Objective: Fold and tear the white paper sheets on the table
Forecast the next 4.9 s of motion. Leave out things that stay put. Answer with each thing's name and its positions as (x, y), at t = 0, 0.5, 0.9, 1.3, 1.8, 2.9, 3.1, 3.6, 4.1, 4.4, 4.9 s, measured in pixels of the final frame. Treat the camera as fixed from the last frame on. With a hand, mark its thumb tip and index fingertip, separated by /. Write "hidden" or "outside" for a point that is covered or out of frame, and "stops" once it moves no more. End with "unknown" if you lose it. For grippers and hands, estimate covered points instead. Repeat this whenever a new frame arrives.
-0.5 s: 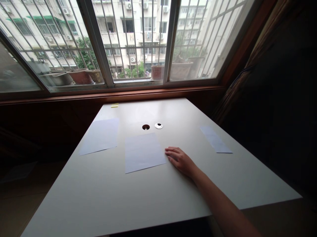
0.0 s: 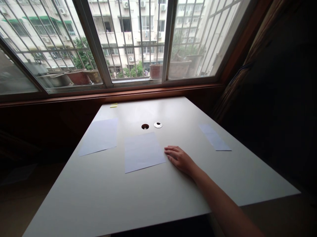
right hand: (169, 156)/(164, 153) (169, 157)/(164, 153) (170, 159)/(164, 154) (172, 165)/(166, 156) (167, 171)/(161, 160) (166, 175)/(160, 164) stops

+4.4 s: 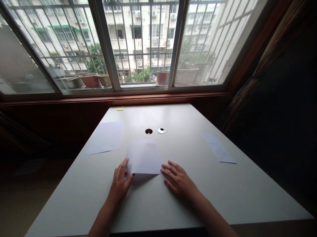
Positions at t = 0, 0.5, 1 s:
white paper sheet: (144, 157) (141, 158) (131, 158)
left hand: (131, 173)/(128, 159) (121, 166)/(119, 158) (117, 169)/(110, 159)

